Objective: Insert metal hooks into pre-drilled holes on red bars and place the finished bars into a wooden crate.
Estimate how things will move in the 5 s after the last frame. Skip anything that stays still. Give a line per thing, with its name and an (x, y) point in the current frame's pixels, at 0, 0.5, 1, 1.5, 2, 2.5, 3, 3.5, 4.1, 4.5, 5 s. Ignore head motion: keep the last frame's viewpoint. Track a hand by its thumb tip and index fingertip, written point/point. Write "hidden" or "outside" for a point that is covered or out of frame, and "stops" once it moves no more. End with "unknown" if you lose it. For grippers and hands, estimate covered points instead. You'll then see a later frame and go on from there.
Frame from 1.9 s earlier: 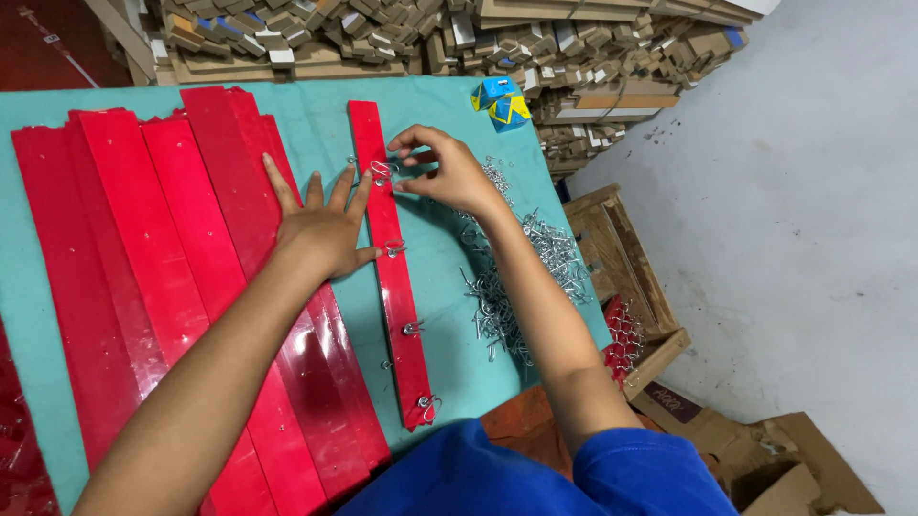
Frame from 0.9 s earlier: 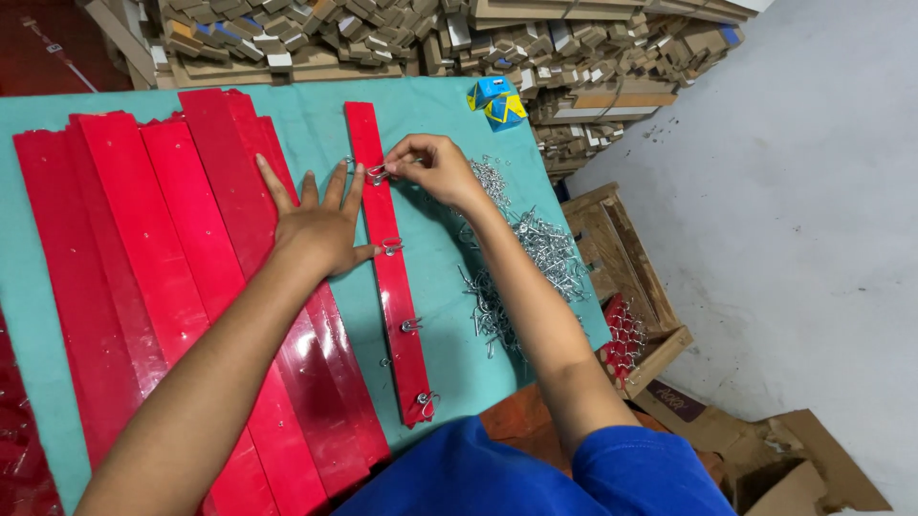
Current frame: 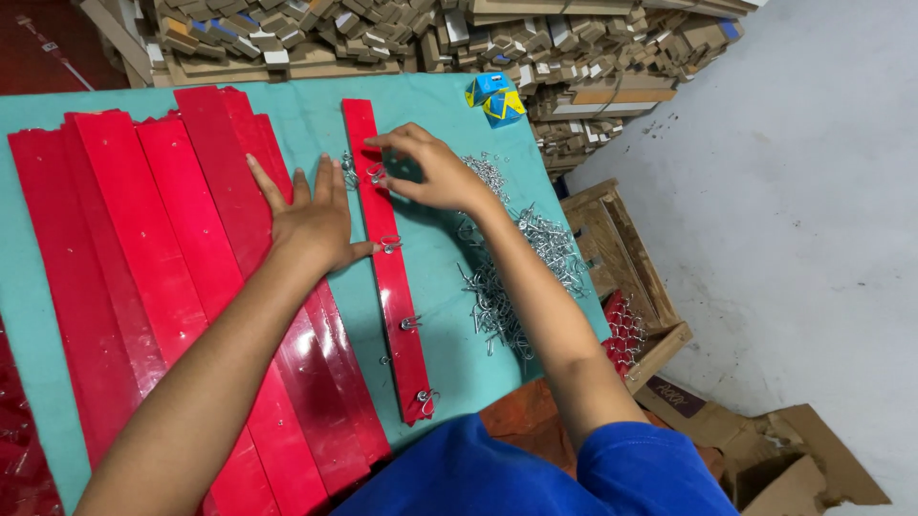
red bar with hooks: (387, 259) (387, 259) (387, 259) (387, 259) (387, 259) (387, 259) (387, 259) (386, 267) (441, 249) (498, 246) (672, 243)
metal screw hook: (377, 178) (378, 180) (379, 183) (379, 183) (379, 183) (379, 183) (379, 183) (379, 183) (427, 164) (492, 152) (697, 187)
metal screw hook: (349, 175) (364, 147) (380, 119) (377, 116) (376, 114) (377, 114) (341, 106) (358, 114) (420, 68) hidden hidden
left hand: (376, 251)/(337, 167) (379, 252)/(319, 171) (385, 255)/(349, 157) (385, 264)/(394, 180) (390, 257)/(401, 176) (390, 258)/(404, 182) (397, 274)/(369, 161) (387, 283)/(366, 159) (414, 261)/(361, 139) (479, 235)/(467, 209) (651, 236)/(639, 221)
right hand: (381, 184)/(365, 142) (351, 191)/(347, 182) (378, 103)/(397, 101) (380, 112)/(383, 109) (375, 110)/(381, 108) (373, 111)/(378, 108) (353, 110)/(355, 113) (361, 75)/(364, 107) (418, 55)/(429, 65) (510, 66)/(513, 79) (672, 168)/(655, 159)

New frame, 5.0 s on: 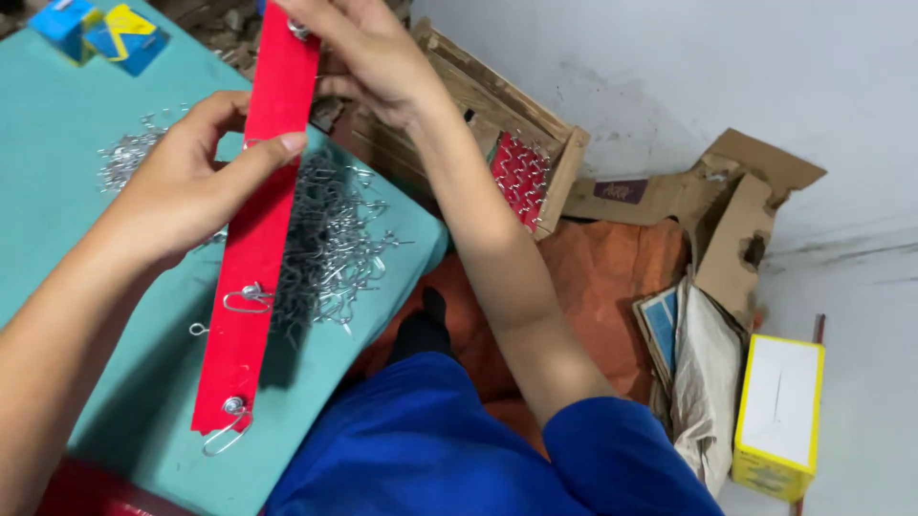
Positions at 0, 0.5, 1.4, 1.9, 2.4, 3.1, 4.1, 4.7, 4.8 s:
red bar with hooks: (273, 148) (555, 39) (485, 148) (484, 151) (485, 148) (487, 159) stops
metal screw hook: (298, 27) outside (497, 124) (496, 128) (495, 124) (502, 133) hidden hidden hidden
left hand: (290, 136)/(289, 116) (531, 94)/(494, 80) (470, 175)/(457, 186) (474, 176)/(463, 180) (474, 176)/(466, 181) (475, 179)/(469, 174) (452, 155)/(457, 139) outside/(31, 493) outside
right hand: (292, 8)/(285, 4) outside (490, 168)/(483, 173) (492, 179)/(487, 175) (496, 179)/(489, 170) (490, 187)/(486, 162) (443, 131)/(431, 130) (194, 321)/(175, 322) (138, 386)/(119, 388)

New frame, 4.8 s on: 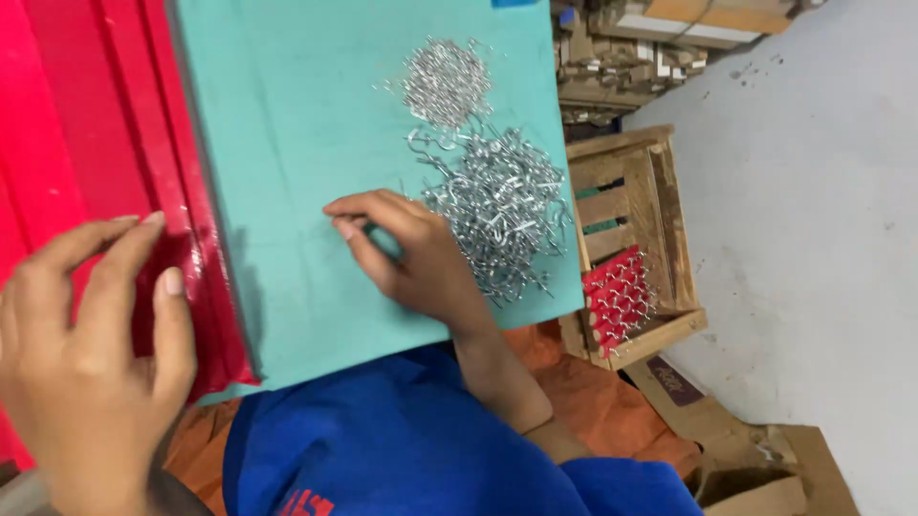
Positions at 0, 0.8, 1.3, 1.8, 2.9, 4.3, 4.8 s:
plain red bar: (108, 143) (90, 98) (161, 125) (316, 142) (346, 154) (345, 142) (346, 143)
small screw eye: hidden hidden hidden hidden hidden (434, 72) (395, 41)
left hand: (159, 266)/(154, 220) (158, 312)/(44, 193) (209, 315)/(75, 202) (326, 250)/(293, 183) (340, 213)/(332, 177) (382, 228)/(345, 152) (381, 227)/(350, 154)
right hand: (342, 228)/(329, 216) (132, 260)/(136, 185) (229, 221)/(218, 174) (316, 233)/(314, 189) (363, 261)/(376, 228) (438, 72)/(443, 65) (403, 38)/(394, 31)

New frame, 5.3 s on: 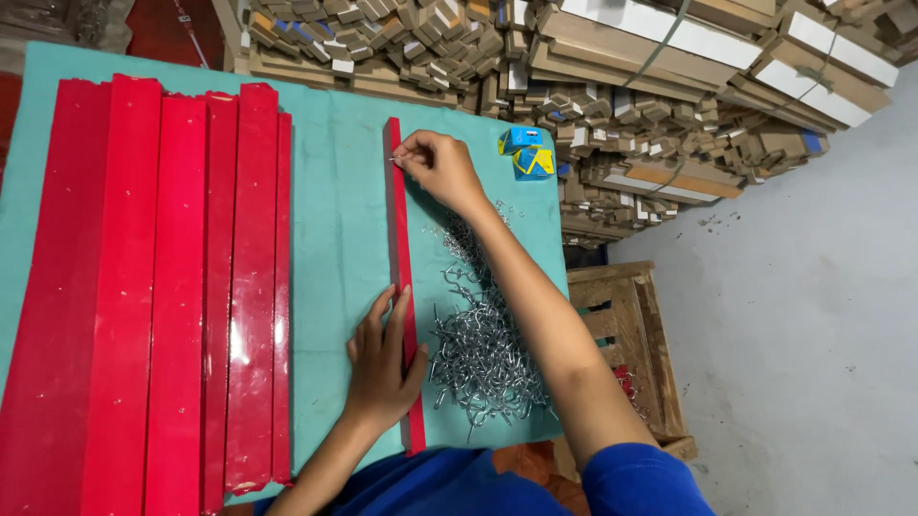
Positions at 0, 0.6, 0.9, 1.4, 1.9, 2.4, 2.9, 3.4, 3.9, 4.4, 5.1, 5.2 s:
right hand: (403, 161)/(397, 157) (412, 168)/(404, 166) (412, 167)/(406, 168) (407, 167)/(408, 169) (402, 160)/(399, 156) (398, 160)/(401, 164) (401, 163)/(405, 167) stops

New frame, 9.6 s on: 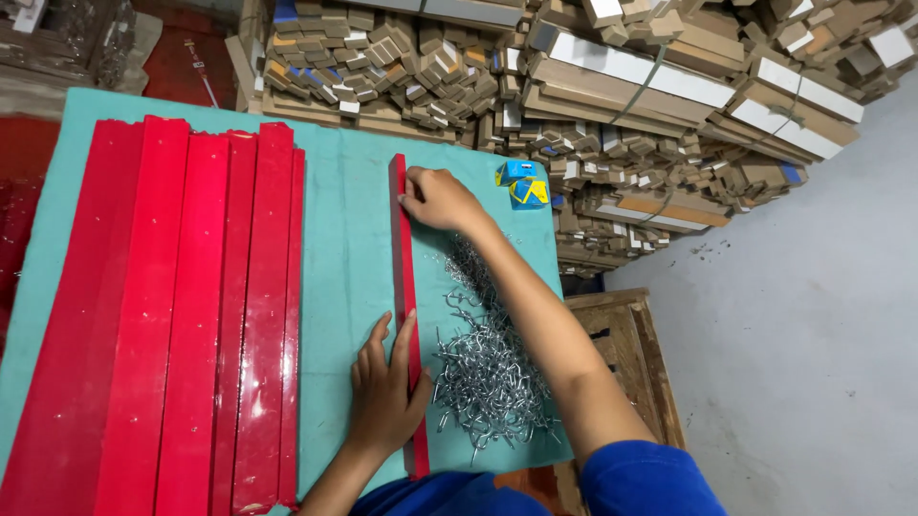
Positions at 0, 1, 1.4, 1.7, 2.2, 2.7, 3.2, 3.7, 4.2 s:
plain red bar: (406, 307) (406, 309) (406, 307) (407, 308) (406, 303) (414, 268) (412, 265) stops
small screw eye: hidden hidden hidden hidden hidden hidden (474, 270) (415, 356) (417, 353)
left hand: (426, 371)/(413, 316) (425, 372)/(412, 317) (424, 372)/(412, 315) (427, 368)/(412, 314) (424, 392)/(407, 331) (433, 385)/(394, 322) (443, 408)/(401, 334) (428, 412)/(402, 339) (425, 412)/(399, 340)
right hand: (404, 198)/(412, 201) (402, 205)/(414, 189) (400, 195)/(402, 198) (404, 188)/(402, 196) (471, 255)/(467, 253) (481, 252)/(482, 248) (476, 273)/(471, 261) (418, 360)/(419, 353) (417, 357)/(423, 356)

